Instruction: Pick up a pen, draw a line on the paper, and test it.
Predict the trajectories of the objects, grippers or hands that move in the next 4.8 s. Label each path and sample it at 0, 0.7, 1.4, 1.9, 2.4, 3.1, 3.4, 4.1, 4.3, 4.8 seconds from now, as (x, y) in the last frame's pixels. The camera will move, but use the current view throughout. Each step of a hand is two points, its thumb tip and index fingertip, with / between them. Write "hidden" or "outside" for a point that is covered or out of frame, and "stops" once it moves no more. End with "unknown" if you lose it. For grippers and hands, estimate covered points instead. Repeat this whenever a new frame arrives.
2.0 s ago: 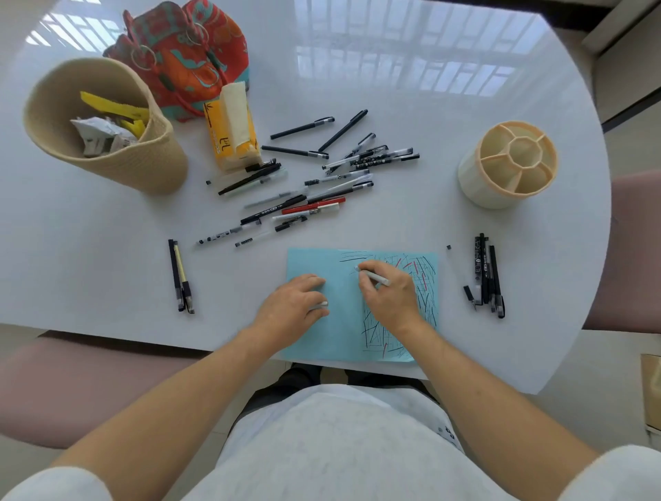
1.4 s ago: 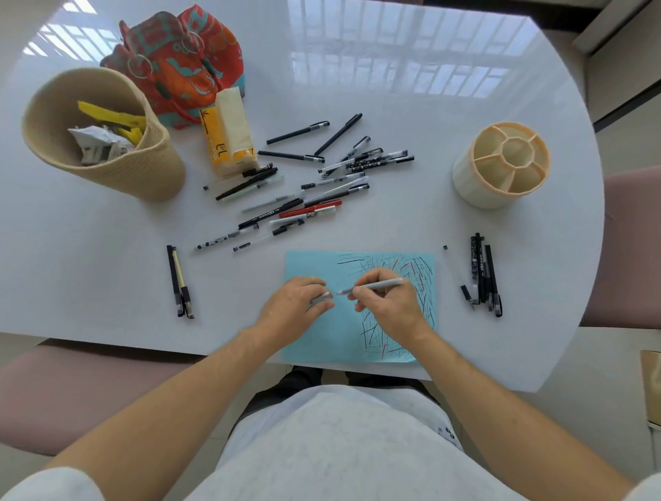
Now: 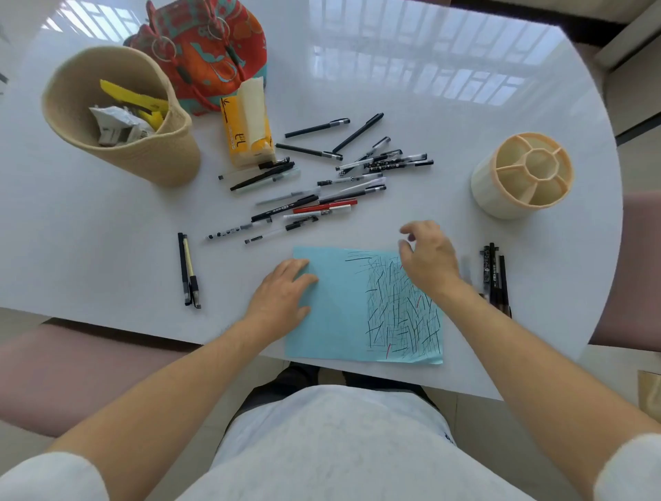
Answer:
white pen: (318, 213) (379, 207) (424, 272) (378, 273) (401, 267) (386, 280) (390, 280) (390, 278) (387, 280) (429, 270)
left hand: (306, 308)/(312, 279) (300, 305)/(312, 277) (331, 288)/(327, 291) (329, 302)/(326, 297) (329, 296)/(326, 294) (344, 293)/(341, 295) (349, 291)/(347, 294) (350, 292)/(345, 298) (349, 294)/(346, 299) (358, 294)/(360, 289)
right hand: (405, 243)/(403, 233) (383, 234)/(383, 230) (404, 270)/(394, 278) (365, 273)/(359, 268) (386, 266)/(384, 266) (370, 281)/(368, 283) (375, 282)/(373, 282) (372, 280)/(367, 286) (368, 282)/(365, 288) (429, 269)/(422, 269)

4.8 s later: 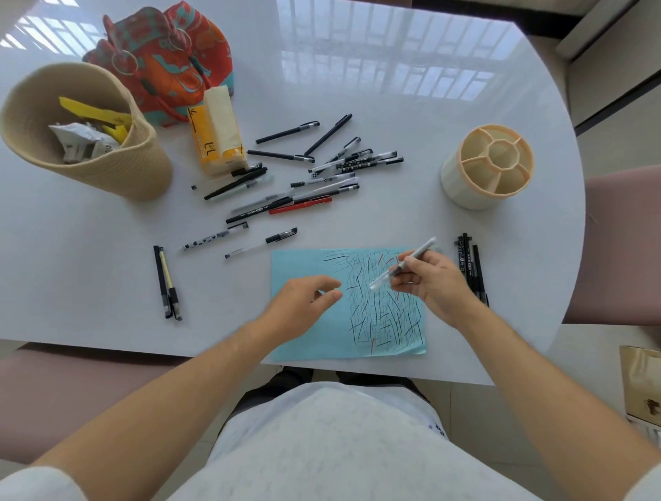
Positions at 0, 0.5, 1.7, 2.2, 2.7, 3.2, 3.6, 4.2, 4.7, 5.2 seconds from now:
white pen: (404, 263) (371, 261) (424, 264) stops
clear pen with black cap: (261, 243) (261, 243) (282, 224) (363, 270) (348, 268) (366, 268) (360, 277) (306, 250) (194, 277) (170, 280)
red pen: (301, 206) (301, 206) (301, 206) (301, 206) (301, 206) (301, 206) (301, 206) (301, 206) (295, 208) (330, 206)
left hand: (337, 292)/(340, 287) (344, 287)/(343, 297) (292, 305)/(298, 282) (331, 290)/(328, 297) (310, 295)/(308, 290) (311, 292)/(308, 290) (315, 289)/(311, 287) (282, 279)/(277, 290) (198, 305)/(188, 302) (186, 304)/(170, 305)
right hand: (405, 263)/(399, 263) (365, 266)/(359, 270) (303, 237)/(295, 229) (348, 274)/(346, 278) (336, 268)/(333, 264) (354, 270)/(352, 270) (344, 280)/(342, 278) (309, 252)/(310, 260) (318, 208)/(302, 200) (333, 219)/(336, 211)

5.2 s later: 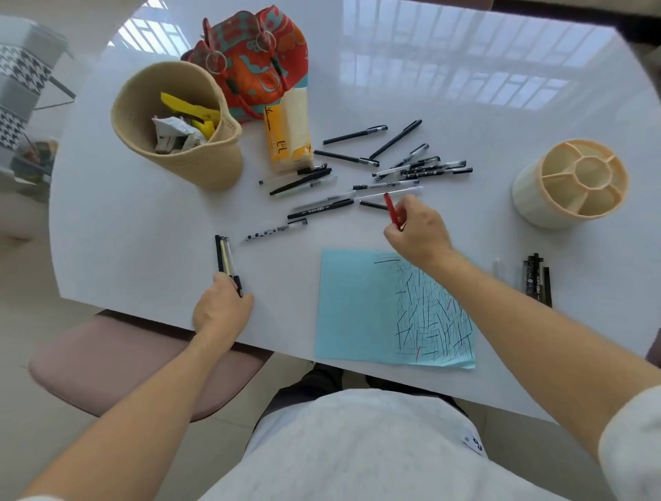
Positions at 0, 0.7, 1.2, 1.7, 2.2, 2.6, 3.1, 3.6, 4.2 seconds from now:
red pen: (393, 212) (445, 278) (416, 275) (433, 287) (431, 293) (489, 293) (502, 291) (519, 289) (519, 289)
black pen: (376, 206) (376, 206) (376, 206) (376, 206) (376, 206) (376, 206) (376, 206) (388, 222) (432, 289)
left hand: (244, 293)/(230, 292) (338, 296)/(334, 302) (358, 304)/(355, 303) (365, 299)/(362, 296) (381, 294)/(378, 297) (370, 298)/(371, 275) (334, 311)/(341, 284) (330, 312)/(342, 284) (380, 299)/(389, 299)
right hand: (395, 225)/(399, 218) (438, 270)/(428, 278) (400, 273)/(394, 273) (416, 285)/(413, 283) (401, 289)/(397, 293) (464, 278)/(466, 271) (472, 271)/(479, 254) (413, 228)/(401, 213) (406, 292)/(400, 293)

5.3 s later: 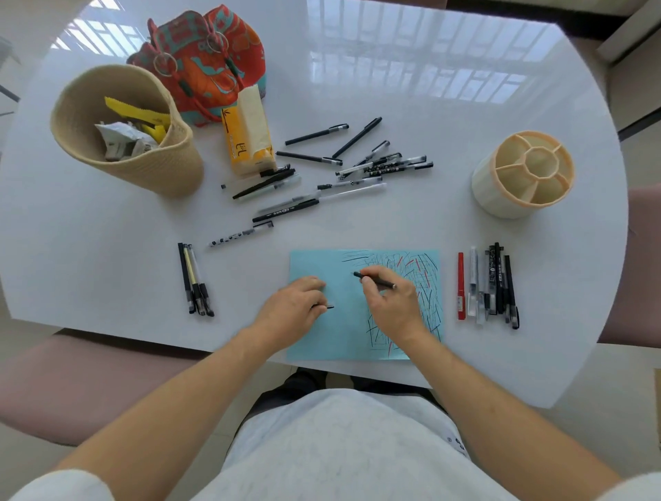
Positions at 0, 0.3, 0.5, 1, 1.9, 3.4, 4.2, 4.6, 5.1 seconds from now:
black pen: (376, 280) (390, 283) (398, 285) (380, 293) (455, 275) (446, 278) stops
translucent white pen: (353, 192) (353, 192) (353, 192) (353, 192) (353, 192) (395, 289) (384, 287) (404, 285) (384, 292)
left hand: (323, 304)/(323, 305) (321, 303)/(323, 304) (322, 300)/(325, 300) (339, 299)/(342, 298) (313, 311)/(320, 284) (353, 301)/(349, 306) (325, 305)/(322, 305) (328, 304)/(325, 305) (342, 305)/(339, 303)
right hand: (365, 281)/(358, 278) (382, 282)/(374, 283) (388, 282)/(384, 281) (371, 291)/(367, 295) (458, 286)/(455, 272) (377, 291)/(374, 293) (369, 286)/(365, 286) (391, 286)/(390, 287) (369, 295)/(368, 297)

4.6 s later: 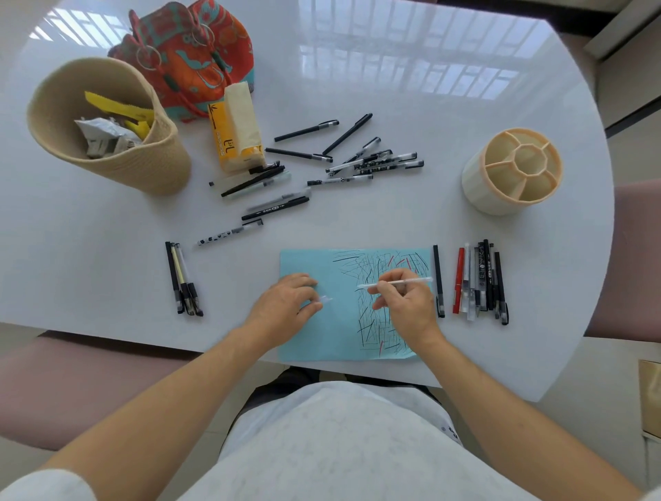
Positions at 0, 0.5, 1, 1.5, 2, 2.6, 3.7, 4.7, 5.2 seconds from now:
translucent white pen: (395, 283) (374, 291) (331, 280) (202, 285) (184, 271) (193, 280) stops
white pen with black spots: (230, 232) (230, 232) (230, 232) (224, 232) (284, 217) (375, 296) (377, 281) (382, 286) (396, 274)
left hand: (319, 303)/(316, 304) (332, 303)/(329, 302) (319, 298)/(319, 307) (220, 300)/(208, 296) (203, 299)/(192, 304) (335, 309)/(338, 312) (324, 312)/(322, 312) (341, 297)/(342, 295) (355, 295)/(356, 285)
right hand: (382, 284)/(380, 285) (359, 293)/(358, 295) (321, 287)/(325, 294) (252, 233)/(241, 225) (290, 239)/(284, 230) (361, 296)/(354, 300) (365, 282)/(360, 283) (373, 282)/(364, 288) (393, 269)/(386, 274)

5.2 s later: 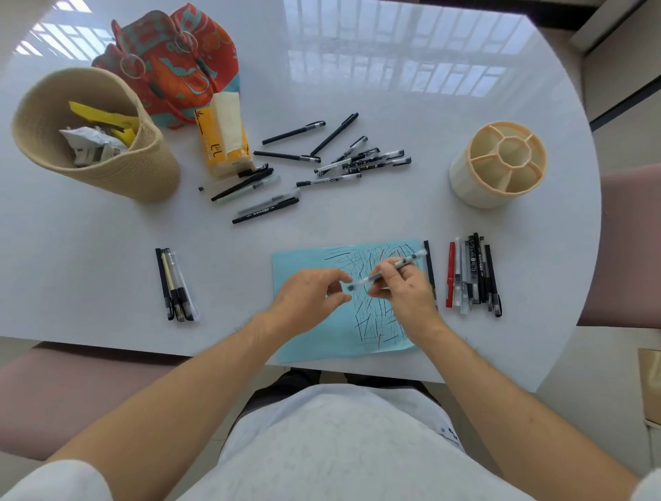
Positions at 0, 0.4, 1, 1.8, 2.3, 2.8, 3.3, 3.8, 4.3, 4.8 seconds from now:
white pen with black spots: (386, 270) (422, 261) (424, 263) (426, 266) (426, 266) (426, 266) (426, 266) (426, 266) hidden hidden
patterned pen with black end: (328, 180) (328, 180) (324, 180) (371, 276) (407, 276) (361, 286) (372, 291) (366, 288) (420, 268) (428, 292)
left hand: (347, 293)/(348, 283) (305, 305)/(310, 277) (300, 310)/(309, 279) (339, 288)/(343, 279) (307, 290)/(308, 289) (321, 301)/(320, 299) (321, 294)/(323, 291) (331, 296)/(331, 301) (311, 303)/(314, 273) (298, 312)/(306, 279)
right hand: (384, 265)/(377, 270) (419, 272)/(423, 255) (351, 189)/(339, 177) (356, 282)/(349, 284) (392, 276)/(385, 280) (352, 285)/(347, 285) (363, 289)/(359, 288) (356, 287)/(351, 291) (416, 261)/(420, 258) (390, 215)/(390, 203)

